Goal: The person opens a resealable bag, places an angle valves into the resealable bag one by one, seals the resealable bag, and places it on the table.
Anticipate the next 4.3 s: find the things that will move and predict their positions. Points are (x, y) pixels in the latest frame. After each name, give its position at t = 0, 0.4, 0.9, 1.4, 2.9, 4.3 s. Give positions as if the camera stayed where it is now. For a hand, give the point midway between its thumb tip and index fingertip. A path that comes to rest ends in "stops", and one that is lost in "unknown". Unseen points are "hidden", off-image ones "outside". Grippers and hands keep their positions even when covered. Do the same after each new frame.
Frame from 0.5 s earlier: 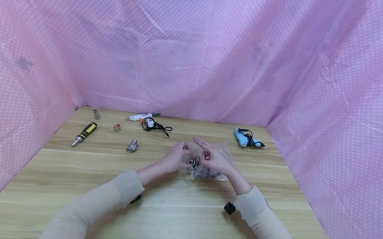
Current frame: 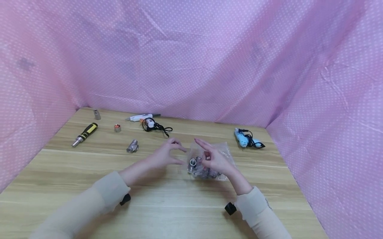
chrome angle valve: (133, 147) (133, 147) (133, 147) (133, 147) (168, 149) (195, 160)
left hand: (183, 158) (158, 148) (133, 147) (129, 147) (165, 151) (191, 162)

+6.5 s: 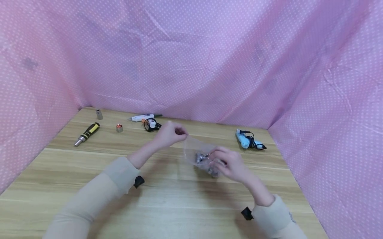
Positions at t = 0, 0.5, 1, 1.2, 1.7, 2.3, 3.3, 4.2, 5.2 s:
clear resealable plastic bag: (204, 156) (196, 147) (191, 152) (191, 152) (195, 149) (194, 149) (193, 149) (190, 148) (188, 146)
left hand: (185, 136) (176, 118) (171, 127) (171, 130) (173, 124) (178, 122) (175, 122) (169, 121) (162, 120)
right hand: (209, 163) (230, 132) (221, 130) (221, 130) (225, 126) (183, 120) (180, 124) (200, 128) (219, 130)

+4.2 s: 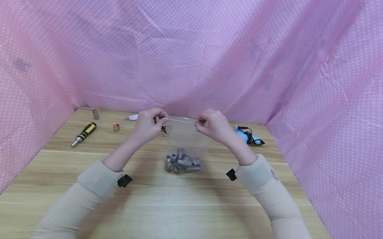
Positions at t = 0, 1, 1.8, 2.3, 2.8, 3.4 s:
clear resealable plastic bag: (187, 145) (184, 144) (183, 142) (182, 139) (183, 161) (179, 163)
left hand: (165, 119) (158, 118) (167, 164) (176, 161) (176, 172) (173, 169)
right hand: (196, 125) (216, 127) (208, 124) (203, 125) (199, 139) (190, 149)

